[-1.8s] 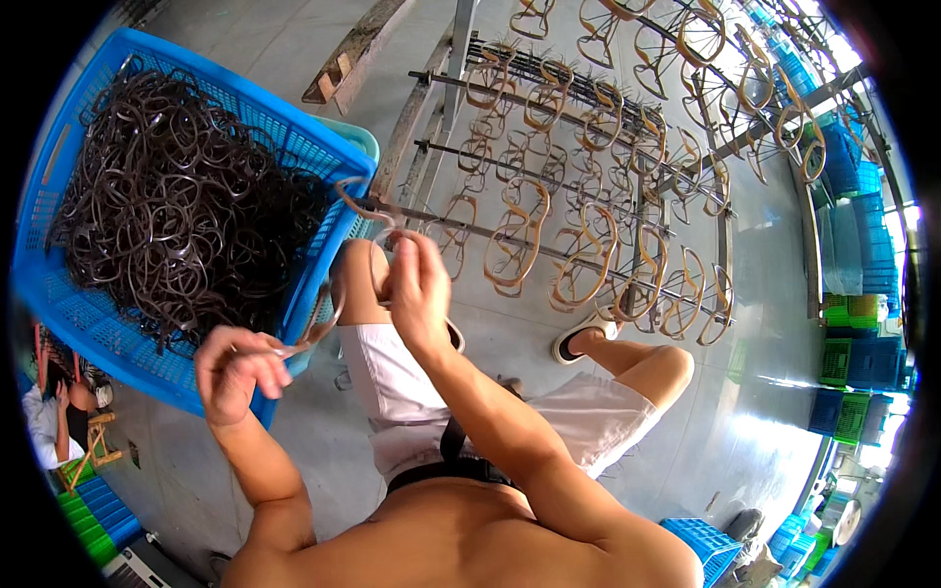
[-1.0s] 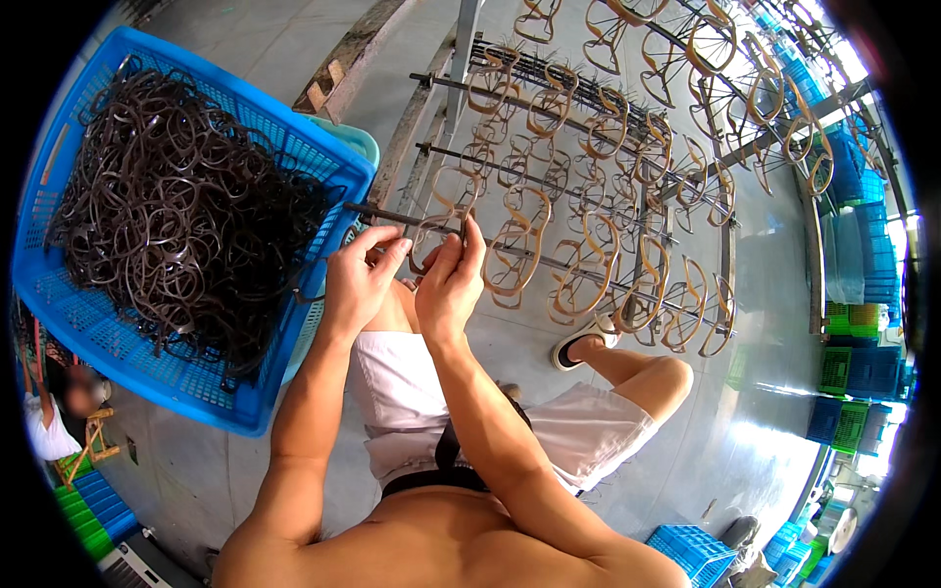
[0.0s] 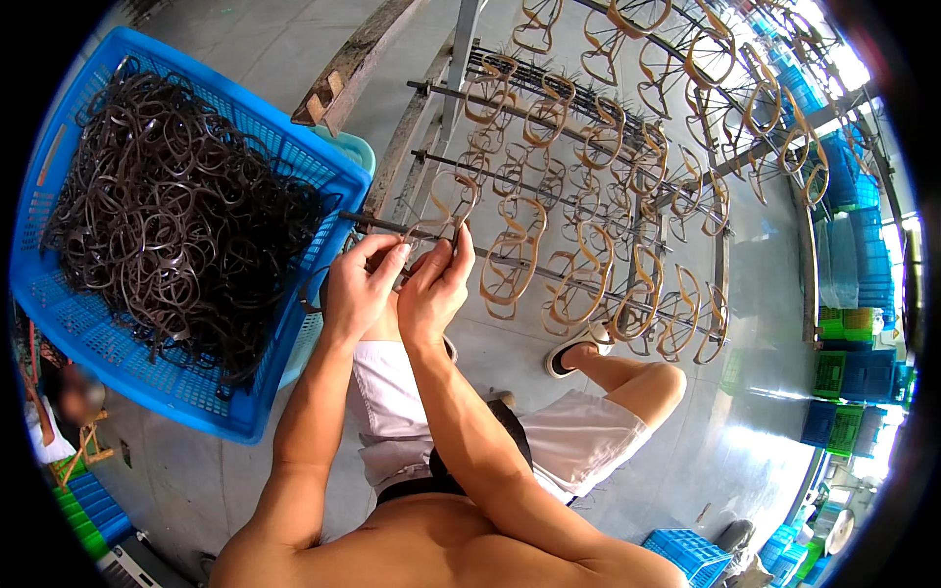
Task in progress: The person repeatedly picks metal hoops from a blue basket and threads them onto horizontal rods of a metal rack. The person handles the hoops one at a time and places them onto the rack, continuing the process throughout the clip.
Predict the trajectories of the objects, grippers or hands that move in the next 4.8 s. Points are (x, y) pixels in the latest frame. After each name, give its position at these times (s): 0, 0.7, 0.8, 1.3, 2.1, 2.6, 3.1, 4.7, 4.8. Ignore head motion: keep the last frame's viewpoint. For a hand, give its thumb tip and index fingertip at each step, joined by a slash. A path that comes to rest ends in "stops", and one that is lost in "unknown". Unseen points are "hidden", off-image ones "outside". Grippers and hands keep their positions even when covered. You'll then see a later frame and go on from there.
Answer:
brown eyeglass frame: (443, 223) (442, 223) (442, 223) (441, 222) (409, 225) (411, 224) (419, 228) (428, 226) (428, 226)
left hand: (403, 249)/(400, 244) (400, 248)/(398, 244) (401, 249)/(399, 244) (398, 249)/(396, 243) (380, 251)/(388, 256) (377, 247)/(389, 246) (365, 213)/(385, 225) (414, 209)/(421, 215) (416, 209)/(423, 218)
right hand: (441, 245)/(458, 229) (439, 246)/(459, 230) (440, 246)/(460, 231) (438, 246)/(458, 229) (413, 251)/(425, 219) (415, 249)/(429, 216) (421, 254)/(437, 223) (418, 264)/(439, 233) (418, 264)/(439, 232)

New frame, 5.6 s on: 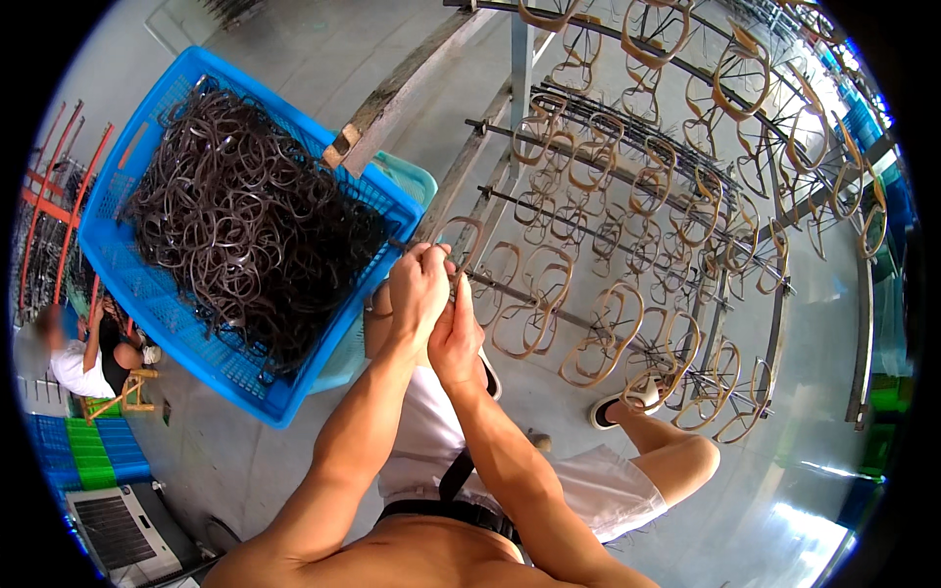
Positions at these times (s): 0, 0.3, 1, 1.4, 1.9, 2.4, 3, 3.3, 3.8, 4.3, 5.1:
left hand: (433, 250)/(445, 251) (432, 252)/(450, 252) (428, 256)/(446, 256) (429, 244)/(445, 256) (430, 240)/(442, 250) (436, 240)/(444, 249) (446, 290)/(447, 272) (456, 281)/(460, 273) (439, 277)/(457, 274) (346, 266)/(346, 236) unknown
right hand: (447, 301)/(464, 269) (446, 304)/(463, 271) (444, 306)/(457, 270) (447, 305)/(461, 273) (453, 304)/(468, 273) (457, 302)/(471, 273) (469, 277)/(489, 254) (473, 276)/(492, 254) (465, 278)/(490, 254) (661, 468)/(657, 455) unknown

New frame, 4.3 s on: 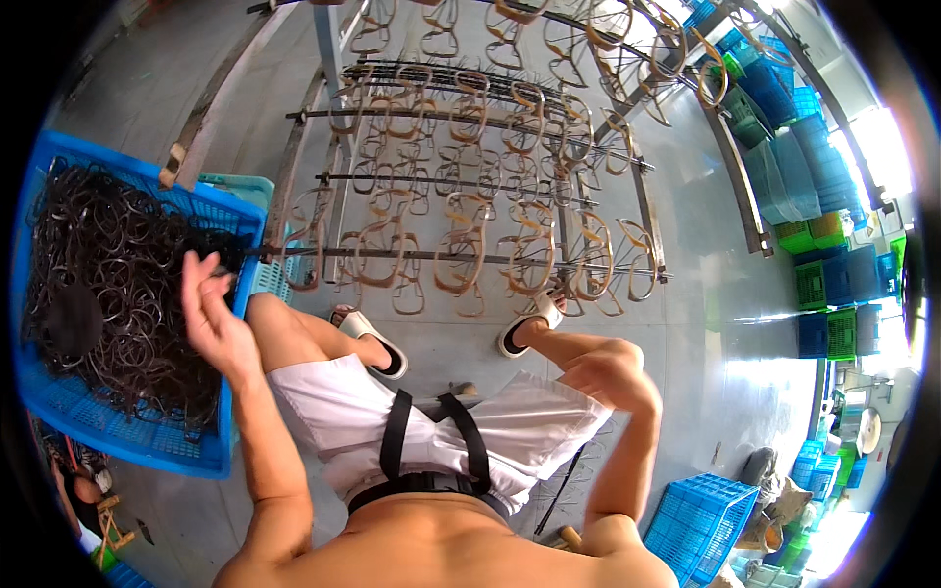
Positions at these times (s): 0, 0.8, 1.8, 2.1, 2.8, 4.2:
dark metal rod with wire prongs: hidden hidden (646, 443) (646, 443) (555, 433) (653, 407)
right hand: (581, 363)/(571, 354) (831, 306)/(844, 295) unknown

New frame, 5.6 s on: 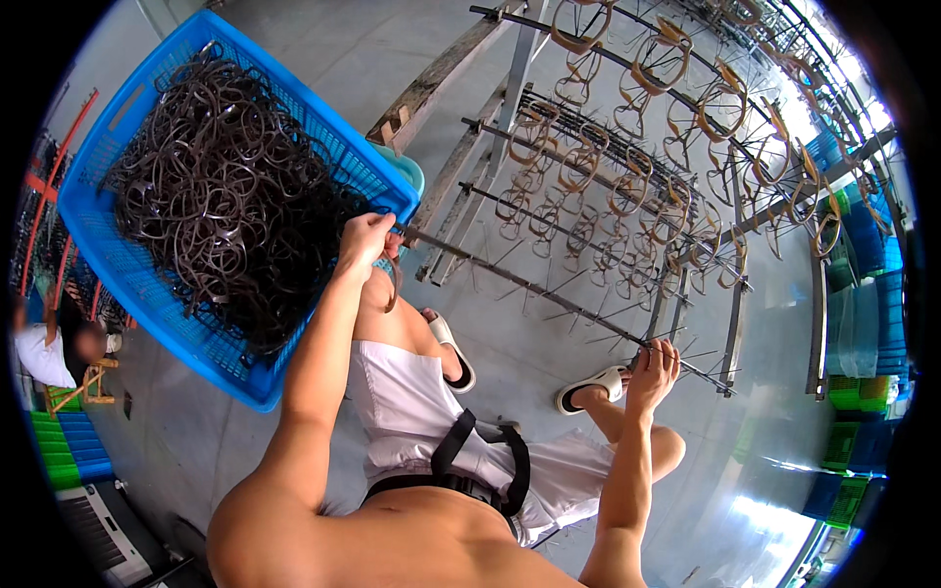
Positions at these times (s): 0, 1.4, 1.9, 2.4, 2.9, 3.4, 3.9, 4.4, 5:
brown eyeglass frame: (388, 276) (719, 365) (724, 369) (719, 363) (709, 365) (709, 366) (727, 375) stops
brown eyeglass frame: hidden hidden hidden hidden hidden hidden (279, 251) (510, 416) (726, 361)
left hand: (391, 214)/(395, 222) (325, 230)/(316, 216) (278, 270)/(277, 268) (282, 272)/(284, 269) (287, 273)/(291, 271) (279, 260)/(279, 261) (267, 244)/(277, 252) (451, 358)/(449, 356) (274, 297)/(272, 283)
right hand: (647, 350)/(654, 339) (730, 389)/(724, 378) (731, 391)/(726, 380) (727, 388)/(722, 375) (719, 386)/(716, 375) (716, 383)/(714, 372) (733, 401)/(744, 395) (552, 410)/(544, 402) (721, 393)/(723, 382)

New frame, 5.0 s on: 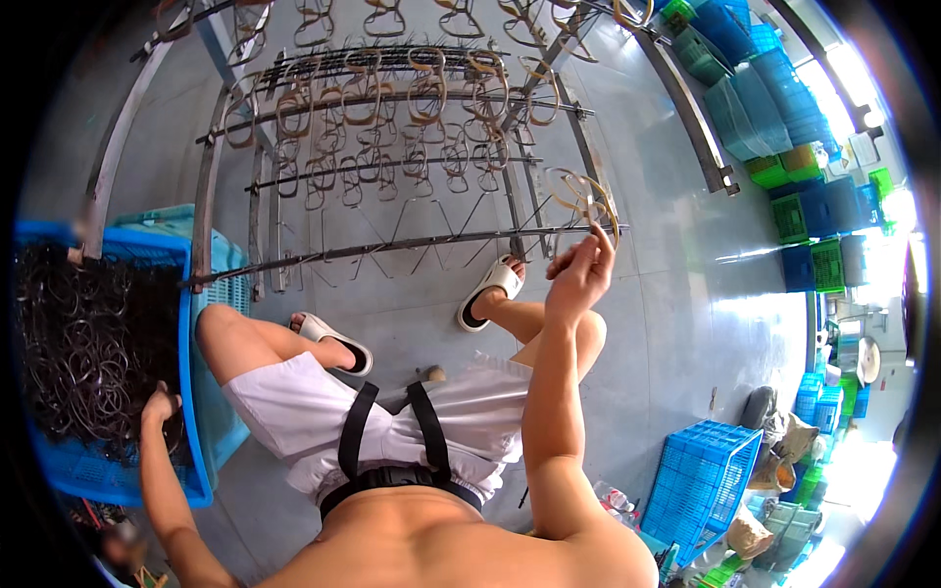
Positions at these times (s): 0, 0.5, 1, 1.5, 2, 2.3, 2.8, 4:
brown eyeglass frame: (576, 203) (529, 210) (528, 212) (512, 213) (525, 208) (527, 225) stops
brown eyeglass frame: hidden hidden hidden hidden hidden (124, 349) (248, 372) (461, 218)
brown eyeglass frame: hidden hidden hidden hidden hidden hidden (274, 435) (321, 369)
brown eyeglass frame: hidden hidden hidden hidden hidden hidden (303, 470) (356, 426)
left hand: (172, 402)/(165, 391) (163, 431)/(160, 395) (95, 376)/(86, 361) (126, 355)/(133, 356) (73, 390)/(82, 383) (89, 386)/(109, 386) (194, 359)/(226, 371) (269, 362)/(316, 398)
right hand: (593, 240)/(591, 226) (560, 236)/(551, 220) (553, 237)/(545, 220) (531, 238)/(528, 220) (546, 232)/(550, 216) (287, 313)/(281, 280) (289, 352)/(273, 337) (491, 233)/(484, 217)

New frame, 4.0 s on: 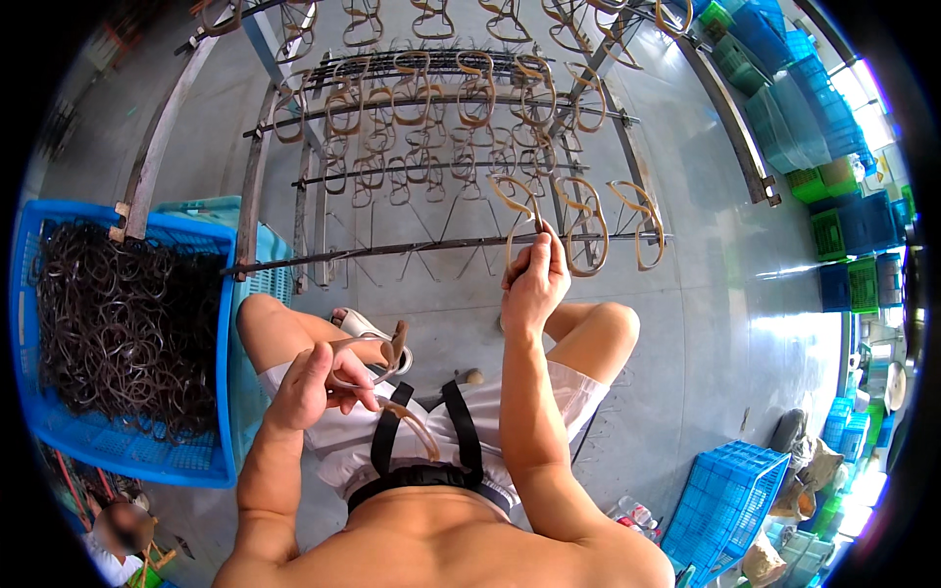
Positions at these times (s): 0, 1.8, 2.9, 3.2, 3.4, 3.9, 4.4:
brown eyeglass frame: (519, 220) (500, 229) (519, 230) stops
brown eyeglass frame: (370, 357) (412, 306) (442, 316) (500, 243) (454, 231) stops
brown eyeglass frame: (400, 416) (425, 370) (427, 400) (388, 340) (364, 358) (308, 374) (315, 381)
left hand: (319, 345)/(362, 386) (347, 330)/(367, 324) (404, 378)/(411, 367) (358, 355)/(355, 324) (327, 359)/(325, 331) (298, 385)/(294, 357) (303, 387)/(305, 367)
right hand: (547, 238)/(541, 221) (519, 244)/(517, 223) (456, 357)/(430, 325) (496, 274)/(499, 250) (472, 250)/(476, 233) (473, 252)/(473, 232) (464, 250)/(467, 231)

